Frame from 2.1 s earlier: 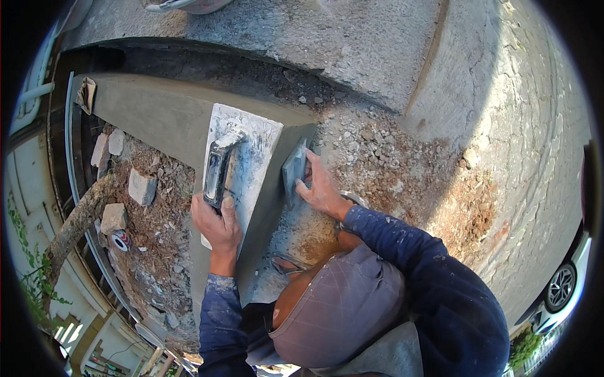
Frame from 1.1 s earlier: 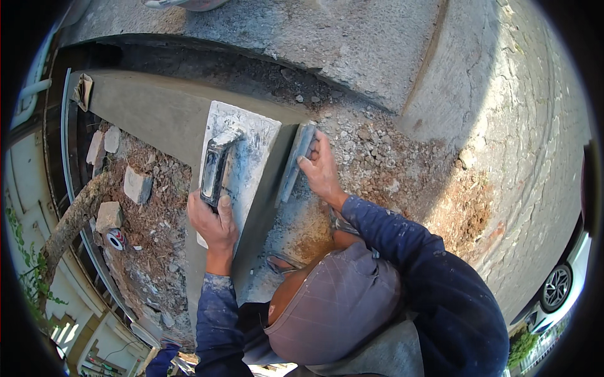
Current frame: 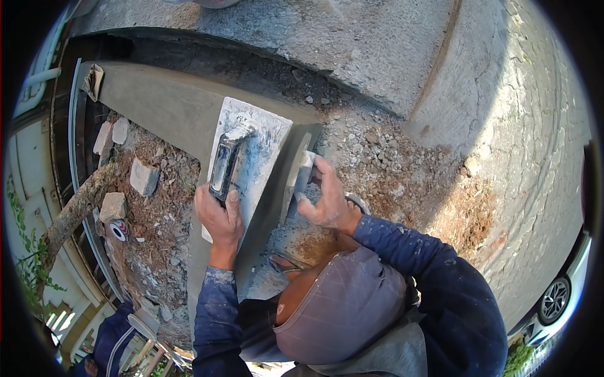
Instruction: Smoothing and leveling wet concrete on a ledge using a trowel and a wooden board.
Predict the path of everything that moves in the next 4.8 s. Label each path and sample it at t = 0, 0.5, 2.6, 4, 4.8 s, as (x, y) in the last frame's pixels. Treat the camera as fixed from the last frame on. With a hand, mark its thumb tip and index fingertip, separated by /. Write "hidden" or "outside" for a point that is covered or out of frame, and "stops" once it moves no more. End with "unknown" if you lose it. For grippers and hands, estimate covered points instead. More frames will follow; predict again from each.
gray wooden float board: (298, 175) (281, 176) (342, 123) (282, 107) (317, 119)
right hand: (295, 201)/(302, 158) (290, 198)/(298, 155) (342, 118)/(325, 95) (272, 91)/(254, 86) (308, 110)/(299, 107)

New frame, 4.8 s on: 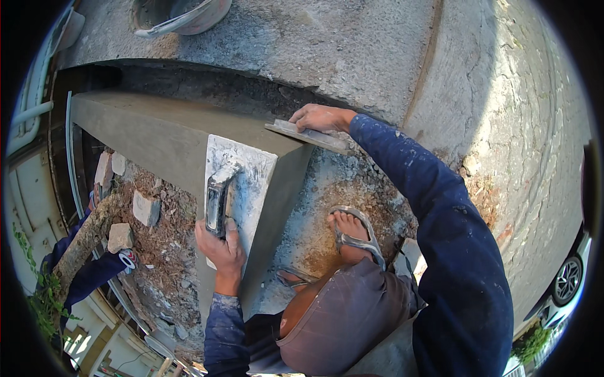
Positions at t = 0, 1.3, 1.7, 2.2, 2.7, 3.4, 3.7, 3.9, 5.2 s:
white rectangular trowel with black handle: (233, 195) (233, 196) (234, 194) (235, 196) (237, 200) (236, 200) (239, 201) (242, 198) (245, 195)
gray wooden float board: (308, 137) (296, 227) (318, 138) (281, 123) (300, 129) (277, 131) (305, 133) (295, 138) (343, 84)
left hand: (230, 220)/(220, 220) (231, 219)/(220, 221) (232, 218)/(220, 218) (232, 221)/(220, 222) (236, 226)/(217, 220) (235, 229)/(217, 221) (236, 229)/(215, 222) (240, 225)/(221, 218) (245, 222)/(227, 217)
right hand: (297, 129)/(289, 126) (302, 221)/(309, 187) (307, 128)/(301, 123) (270, 116)/(262, 109) (289, 124)/(276, 114) (272, 125)/(260, 110) (297, 124)/(281, 109) (283, 131)/(267, 111) (345, 60)/(331, 66)

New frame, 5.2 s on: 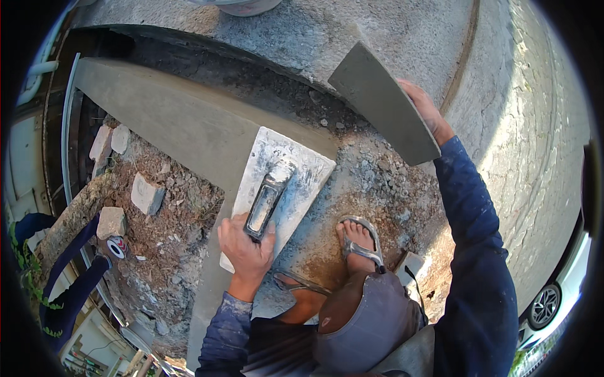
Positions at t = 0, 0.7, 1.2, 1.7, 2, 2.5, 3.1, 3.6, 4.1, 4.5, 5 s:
white rectangular trowel with black handle: (275, 196) (270, 198) (227, 345) outside (278, 371) outside (282, 375) stops
gray wooden float board: (384, 104) (429, 292) (349, 263) (307, 242) (354, 285) (371, 204) (370, 182) (367, 183) (373, 180) (300, 215) (267, 244)
left hand: (272, 223)/(251, 216) (276, 221)/(251, 201) (234, 361)/(220, 353) outside outside outside outside stops
right hand: (392, 82)/(375, 84) (440, 278)/(428, 272) (346, 264)/(364, 229) (304, 251)/(314, 222) (348, 276)/(369, 254) (364, 200)/(389, 179) (362, 173)/(385, 152) (356, 176)/(378, 156) (363, 171)/(388, 151) (292, 217)/(309, 191) (268, 250)/(277, 220)

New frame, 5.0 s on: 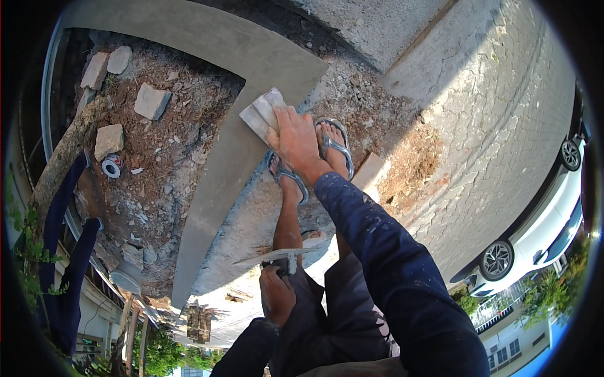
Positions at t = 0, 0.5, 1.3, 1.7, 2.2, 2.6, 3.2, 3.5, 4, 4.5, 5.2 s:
gray wooden float board: (273, 123) (307, 99) (308, 97) (315, 124) (291, 133) (316, 85) (262, 127) (329, 93) (308, 116) (303, 139) (267, 121)
right hand: (274, 127)/(282, 104) (291, 106)/(304, 82) (301, 95)/(320, 71) (323, 116)/(331, 103) (297, 123)/(305, 112) (314, 86)/(337, 69) (266, 129)/(275, 101) (341, 88)/(348, 79) (319, 106)/(323, 99) (305, 132)/(315, 124) (268, 126)/(277, 101)

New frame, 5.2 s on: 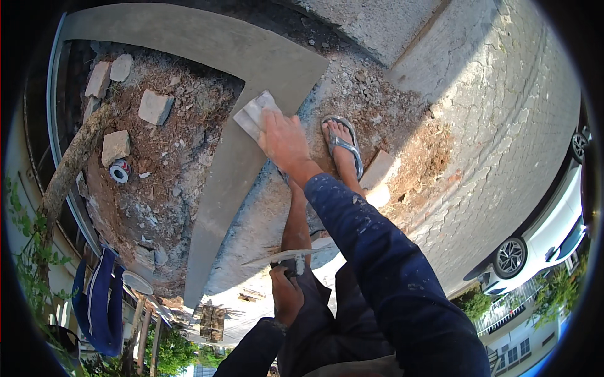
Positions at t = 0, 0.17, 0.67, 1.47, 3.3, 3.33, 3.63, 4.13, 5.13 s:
white rectangular trowel with black handle: (288, 257) (283, 258) (282, 256) (286, 250) (217, 187) (218, 186) (221, 182) stops
gray wooden float board: (264, 124) (275, 134) (298, 156) (316, 61) (437, 155) (440, 149) outside outside (343, 52)
left hand: (291, 278)/(284, 269) (289, 279)/(281, 270) (287, 277)/(279, 268) (291, 273)/(283, 264) (236, 198)/(223, 187) (235, 196)/(222, 185) (238, 193)/(220, 183) (396, 237)/(350, 247) (389, 235)/(348, 237)
right hand: (266, 129)/(273, 103) (276, 135)/(289, 113) (306, 146)/(307, 136) (305, 53)/(298, 45) (444, 135)/(436, 127) (448, 126)/(435, 120) outside outside (342, 51)/(338, 27)

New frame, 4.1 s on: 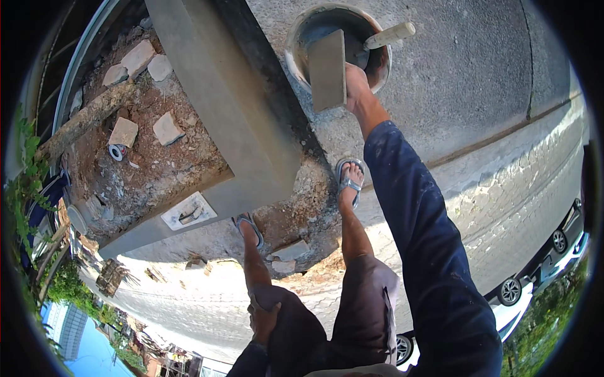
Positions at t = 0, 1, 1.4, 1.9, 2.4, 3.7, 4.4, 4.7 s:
gray wooden float board: (328, 72) (300, 213) (269, 221) (271, 210) (263, 213) (253, 230) (273, 210) (307, 196)
left hand: (279, 305)/(250, 295) (275, 301)/(251, 289) (270, 301)/(248, 290) stops
right hand: (334, 59)/(322, 60) (299, 215)/(312, 189) (266, 229)/(280, 210) (265, 219)/(279, 199) (264, 219)/(277, 198) (267, 225)/(277, 216) (271, 214)/(285, 200) (307, 195)/(307, 181)

